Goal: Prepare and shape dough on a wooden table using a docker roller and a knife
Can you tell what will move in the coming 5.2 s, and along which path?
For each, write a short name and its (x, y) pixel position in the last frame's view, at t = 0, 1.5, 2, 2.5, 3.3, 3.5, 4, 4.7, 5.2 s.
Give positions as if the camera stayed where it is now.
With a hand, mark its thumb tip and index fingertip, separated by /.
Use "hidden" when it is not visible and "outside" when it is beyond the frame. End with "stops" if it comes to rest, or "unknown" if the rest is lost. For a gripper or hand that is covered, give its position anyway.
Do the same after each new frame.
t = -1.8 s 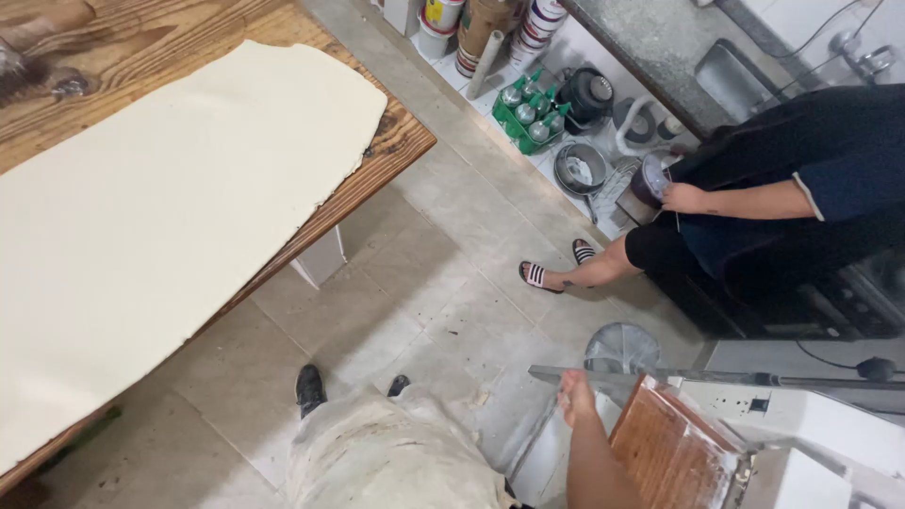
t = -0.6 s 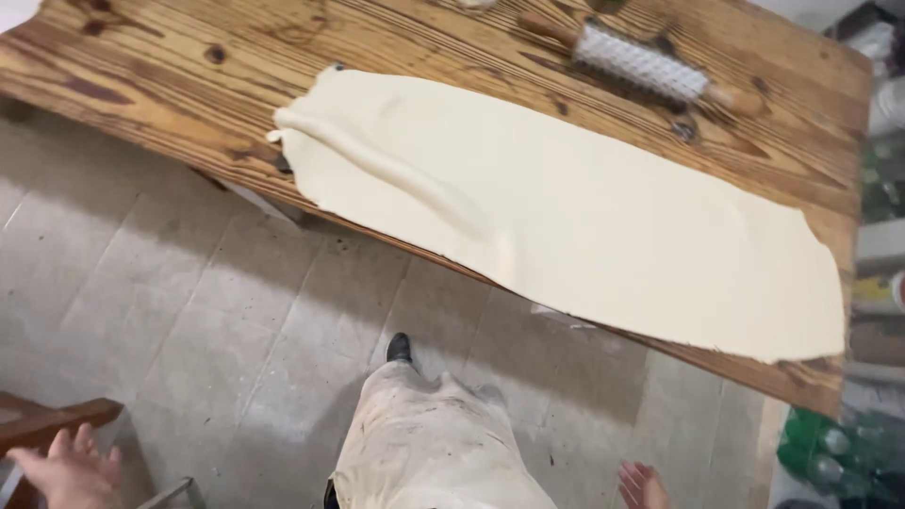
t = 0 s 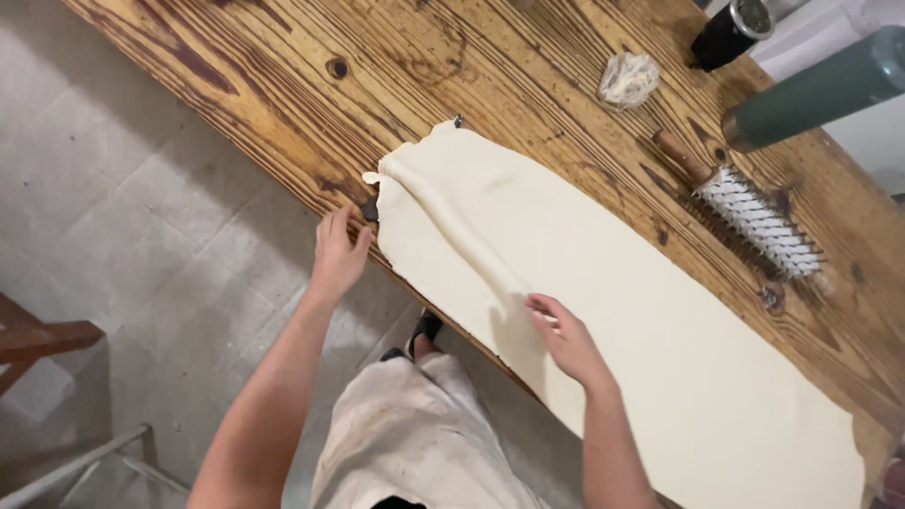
long pale dough sheet: (601, 318) (561, 300) (605, 322) (612, 343) (583, 304) (577, 309) (589, 301) (591, 288) (578, 302)
kitchen knife with dark handle: (371, 209) hidden hidden (400, 163) (387, 43) stops
left hand: (363, 231)/(350, 208) (404, 177)/(389, 150) (466, 250)/(493, 232) (374, 206)/(374, 177) (367, 176)/(381, 186) (389, 216)/(389, 209) (361, 207)/(359, 181) (426, 223)/(430, 184) (413, 237)/(432, 203)
right hand: (535, 316)/(528, 296) (415, 245)/(418, 233) (490, 246)/(475, 224) (464, 255)/(466, 248) (388, 183)/(398, 170) (455, 177)/(465, 162) (449, 121)/(466, 126) (475, 114)/(492, 97) (522, 444)/(544, 444)

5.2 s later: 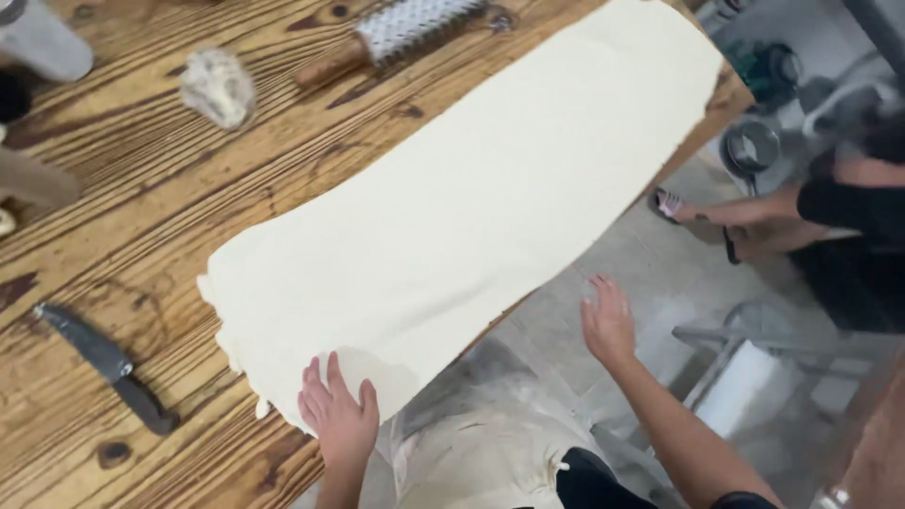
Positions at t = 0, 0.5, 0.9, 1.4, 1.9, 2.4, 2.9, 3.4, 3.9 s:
long pale dough sheet: (474, 212) (474, 212) (474, 212) (474, 212) (474, 212) (474, 212) (474, 212) (503, 195) (501, 195)
left hand: (368, 382)/(335, 353) (512, 398)/(505, 387) (514, 390)/(499, 380) (670, 252)/(657, 250) (669, 227)/(655, 227) (671, 257)/(662, 267) (732, 144)/(712, 150) (712, 83)/(700, 111) (698, 75)/(681, 95)
right hand: (585, 305)/(589, 283) (610, 433)/(601, 436) (670, 389)/(663, 384) unknown

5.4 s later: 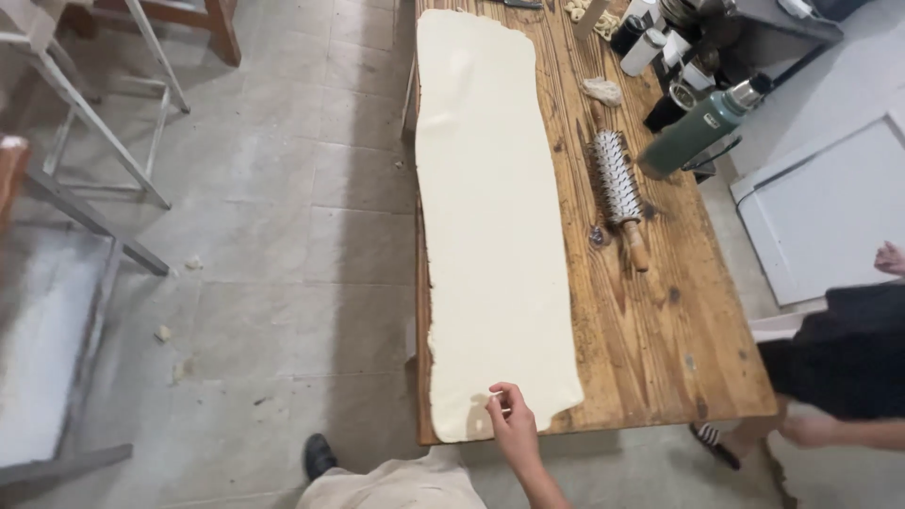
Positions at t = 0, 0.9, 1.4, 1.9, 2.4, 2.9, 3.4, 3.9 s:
long pale dough sheet: (491, 212) (491, 212) (491, 212) (491, 212) (453, 176) (474, 82) (458, 71) (474, 51)
right hand: (493, 399)/(489, 394) (350, 245)/(345, 245) (409, 147)/(407, 145) (495, 48)/(503, 49) (513, 29)/(521, 46) outside (493, 22)/(509, 18) (435, 107)/(455, 115)

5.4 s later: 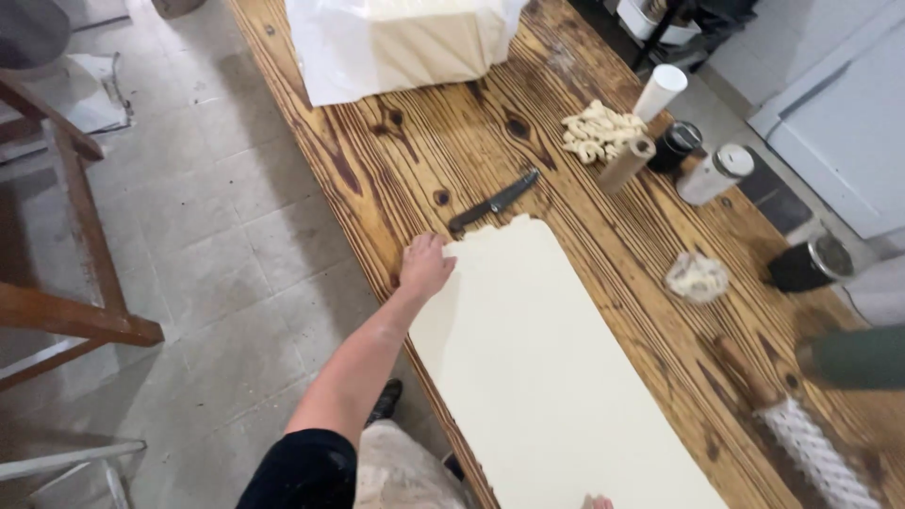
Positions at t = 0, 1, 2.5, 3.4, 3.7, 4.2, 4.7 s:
long pale dough sheet: (559, 396) (600, 410) (603, 422) (630, 451) (629, 468) (607, 476) (589, 485)
kitchen knife with dark handle: (495, 202) (497, 168) hidden hidden hidden hidden hidden
left hand: (453, 260)/(444, 241) (479, 199)/(473, 177) (506, 428)/(538, 401) outside/(572, 464) outside/(573, 474) outside/(561, 491) outside
right hand: (576, 487)/(600, 470) (530, 236)/(550, 223) (612, 323)/(607, 347) (682, 432)/(696, 461) (708, 491)/outside outside outside

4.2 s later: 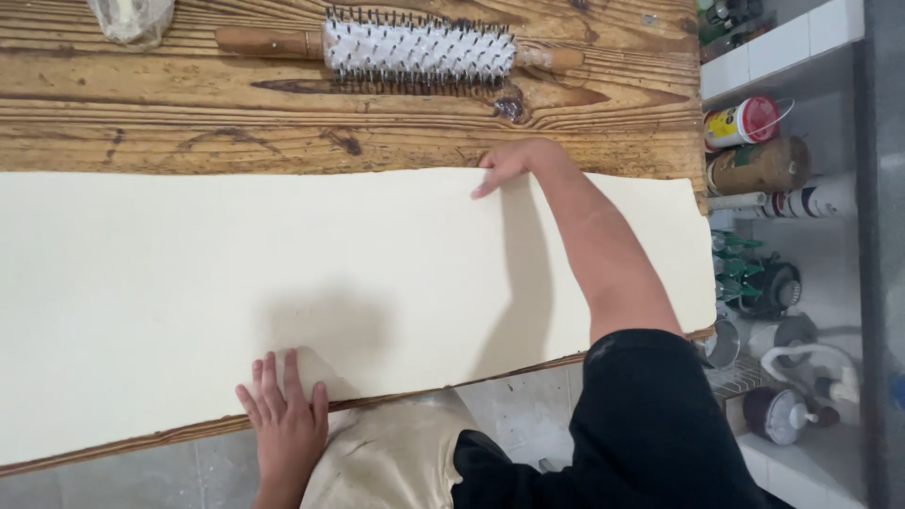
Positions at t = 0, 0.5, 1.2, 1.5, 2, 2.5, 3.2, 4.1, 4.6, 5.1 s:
long pale dough sheet: (304, 297) (323, 301) (467, 277) (481, 266) (484, 266) (480, 264) (446, 257) (405, 275) (357, 292) (358, 211)
spiked docker roller with wooden handles: (419, 49) (419, 49) (419, 49) (419, 49) (419, 49) (419, 49) (419, 49) (419, 49) (419, 49) (450, 50)
left hand: (321, 389)/(289, 356) (335, 430)/(303, 404) (501, 437)/(489, 417) (609, 362)/(602, 332) (636, 345)/(646, 314) (654, 360)/(659, 324) (674, 362)/(675, 318) (710, 349)/(701, 317) (557, 425)/(536, 409) (540, 498)/(539, 498)
right hand: (467, 195)/(475, 175) (561, 189)/(577, 177) (587, 360)/(589, 339) (600, 346)/(597, 336) (651, 330)/(635, 316) (670, 347)/(664, 323) (699, 323)/(707, 316) (693, 187)/(703, 174) (646, 166)/(654, 164) (556, 76)/(564, 30)

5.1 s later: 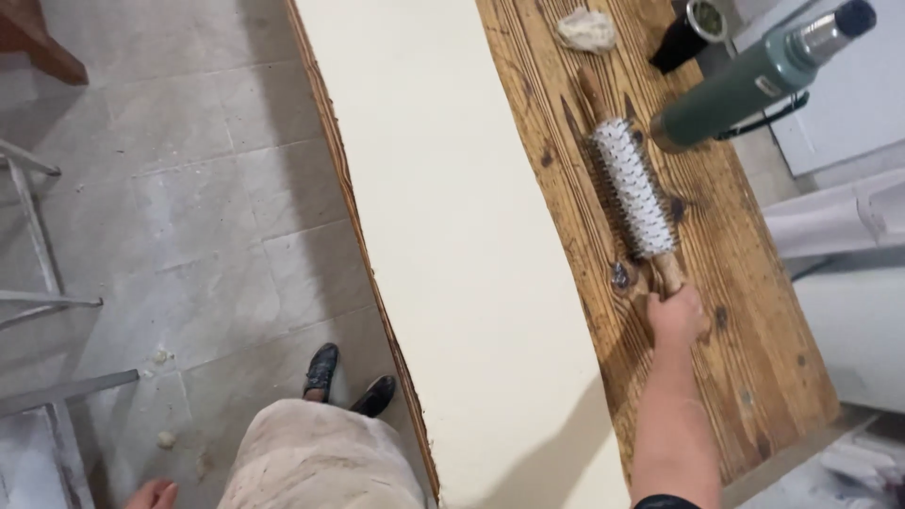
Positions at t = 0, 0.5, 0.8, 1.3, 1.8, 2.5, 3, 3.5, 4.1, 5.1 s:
spiked docker roller with wooden handles: (632, 188) (616, 217) (524, 290) (475, 355) (445, 225) outside outside outside (385, 44) (480, 311)
left hand: (187, 471)/(182, 476) (241, 417)/(236, 396) (339, 299)/(334, 257) (353, 394)/(341, 395) (316, 254)/(308, 256) (250, 11)/(247, 20) outside outside (263, 58)/(252, 72) (353, 363)/(344, 370)
right hand: (651, 293)/(687, 283) (622, 297)/(639, 318) (593, 365)/(603, 367) (568, 325)/(559, 321) (538, 187)/(547, 199) outside outside outside (477, 26)/(484, 41) (565, 260)/(568, 267)

